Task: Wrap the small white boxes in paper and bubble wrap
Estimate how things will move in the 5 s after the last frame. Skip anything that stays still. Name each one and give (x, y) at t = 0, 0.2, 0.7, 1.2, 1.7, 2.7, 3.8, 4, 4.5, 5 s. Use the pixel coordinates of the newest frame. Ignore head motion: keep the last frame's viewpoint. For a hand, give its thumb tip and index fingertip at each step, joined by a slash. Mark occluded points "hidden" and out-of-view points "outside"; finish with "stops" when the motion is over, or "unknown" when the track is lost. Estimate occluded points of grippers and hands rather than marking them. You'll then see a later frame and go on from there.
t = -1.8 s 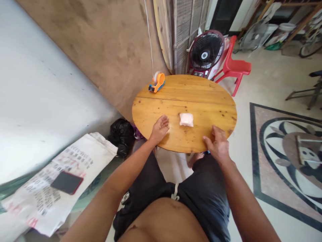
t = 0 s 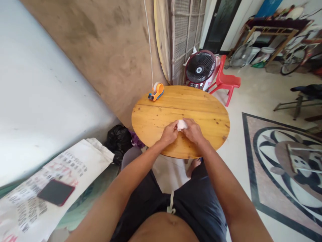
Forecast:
left hand: (177, 131)/(180, 122) (174, 129)/(177, 120) (173, 131)/(173, 117) (175, 129)/(177, 119) (175, 129)/(177, 119) (177, 127)/(177, 117) stops
right hand: (184, 129)/(182, 118) (181, 127)/(180, 117) (182, 131)/(181, 117) (180, 130)/(179, 118) (182, 131)/(180, 119) (182, 128)/(184, 118) (180, 129)/(179, 126) (180, 128)/(179, 127) (180, 128)/(179, 127) (182, 125)/(181, 125)

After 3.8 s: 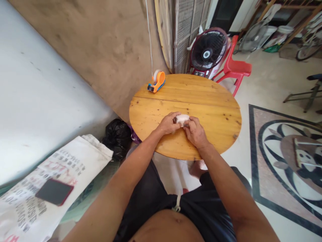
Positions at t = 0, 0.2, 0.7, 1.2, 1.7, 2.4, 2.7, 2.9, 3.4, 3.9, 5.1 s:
left hand: (180, 125)/(181, 113) (181, 124)/(181, 114) (183, 125)/(181, 113) (179, 127)/(181, 112) (178, 127)/(178, 106) (179, 128)/(185, 118) (179, 128)/(185, 118) (181, 128)/(184, 115) (180, 124)/(180, 112) (173, 119)/(174, 108) (175, 117)/(175, 116)
right hand: (185, 126)/(183, 123) (185, 126)/(183, 124) (185, 126)/(184, 125) (189, 123)/(187, 123) (190, 102)/(188, 102) (187, 99)/(186, 98) (189, 95)/(190, 93) (189, 106)/(190, 101) (186, 123)/(186, 116) (191, 118)/(191, 115) (194, 116)/(198, 114)

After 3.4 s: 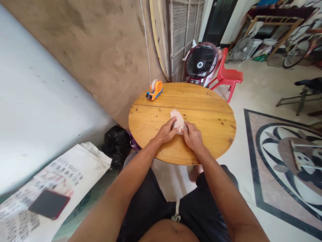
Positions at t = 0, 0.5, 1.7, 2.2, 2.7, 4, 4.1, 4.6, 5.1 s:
bubble wrap sheet: (178, 121) (177, 122) (178, 122) (176, 121) (177, 124) (180, 135) (179, 136) (177, 139) (179, 137)
left hand: (178, 129)/(177, 119) (171, 125)/(172, 115) (173, 123)/(172, 122) (178, 125)/(178, 119) (174, 121)/(176, 122) (181, 148)/(178, 124) (181, 146)/(177, 125) (174, 129)/(179, 126) (174, 127)/(176, 120)
right hand: (183, 129)/(183, 122) (187, 124)/(188, 121) (190, 122)/(194, 120) (184, 118)/(184, 117) (181, 127)/(181, 124) (183, 134)/(181, 126) (184, 134)/(181, 125) (184, 135)/(179, 124) (182, 122)/(182, 117)

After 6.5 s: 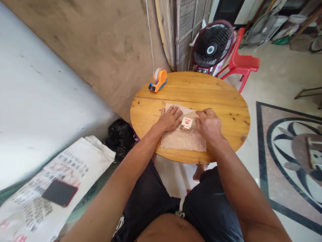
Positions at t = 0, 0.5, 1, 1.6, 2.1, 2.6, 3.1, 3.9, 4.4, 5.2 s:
small white box with red logo: (187, 123) (187, 122) (189, 129) (187, 140) (188, 140) (189, 129) (186, 125) (185, 122) stops
left hand: (180, 119)/(181, 112) (183, 119)/(184, 117) (185, 122)/(186, 114) (186, 119)/(187, 114) (192, 121)/(194, 112) (192, 121)/(194, 112) (190, 119)/(194, 111) (187, 116)/(190, 112) stops
right hand: (196, 118)/(195, 113) (188, 128)/(187, 117) (190, 135)/(186, 125) (188, 146)/(184, 137) (188, 146)/(184, 136) (191, 135)/(186, 123) (187, 131)/(185, 119) (185, 127)/(183, 116) (183, 127)/(181, 115) (188, 147)/(188, 146)

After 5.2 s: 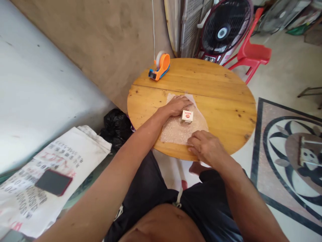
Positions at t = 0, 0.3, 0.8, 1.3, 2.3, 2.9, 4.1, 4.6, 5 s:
bubble wrap sheet: (182, 125) (182, 125) (182, 125) (183, 113) (180, 111) (184, 107) (189, 108) (192, 110) (191, 111)
left hand: (190, 109)/(193, 106) (190, 109)/(192, 106) (189, 109)/(193, 106) (189, 109)/(193, 106) (189, 91)/(187, 94) (192, 134)/(193, 117) (194, 123)/(193, 117) (195, 123)/(195, 115) (193, 114)/(193, 113)
right hand: (190, 145)/(190, 143) (191, 143)/(191, 146) (192, 139)/(190, 141) (199, 115)/(196, 116) (195, 110)/(194, 111) (199, 111)/(196, 110) unknown

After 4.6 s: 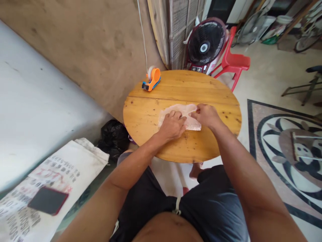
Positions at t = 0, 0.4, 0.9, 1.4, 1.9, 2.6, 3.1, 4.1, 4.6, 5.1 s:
bubble wrap sheet: (183, 115) (182, 116) (176, 112) (178, 113) (180, 114) (181, 117) (180, 116) (172, 112) (172, 111) (173, 114)
left hand: (186, 126)/(186, 119) (183, 119)/(184, 117) (183, 118)/(185, 110) (183, 118)/(187, 104) (183, 119)/(186, 106) (182, 120)/(187, 120) (182, 119)/(187, 120) (183, 117)/(186, 109) (182, 119)/(181, 106) (180, 111)/(181, 104)
right hand: (192, 114)/(194, 111) (191, 120)/(193, 116) (189, 117)/(193, 112) (187, 114)/(186, 111) (191, 110)/(191, 112) (192, 115)/(194, 118) (189, 122)/(194, 124) (184, 111)/(182, 117) (184, 118)/(179, 113) (181, 119)/(177, 117)

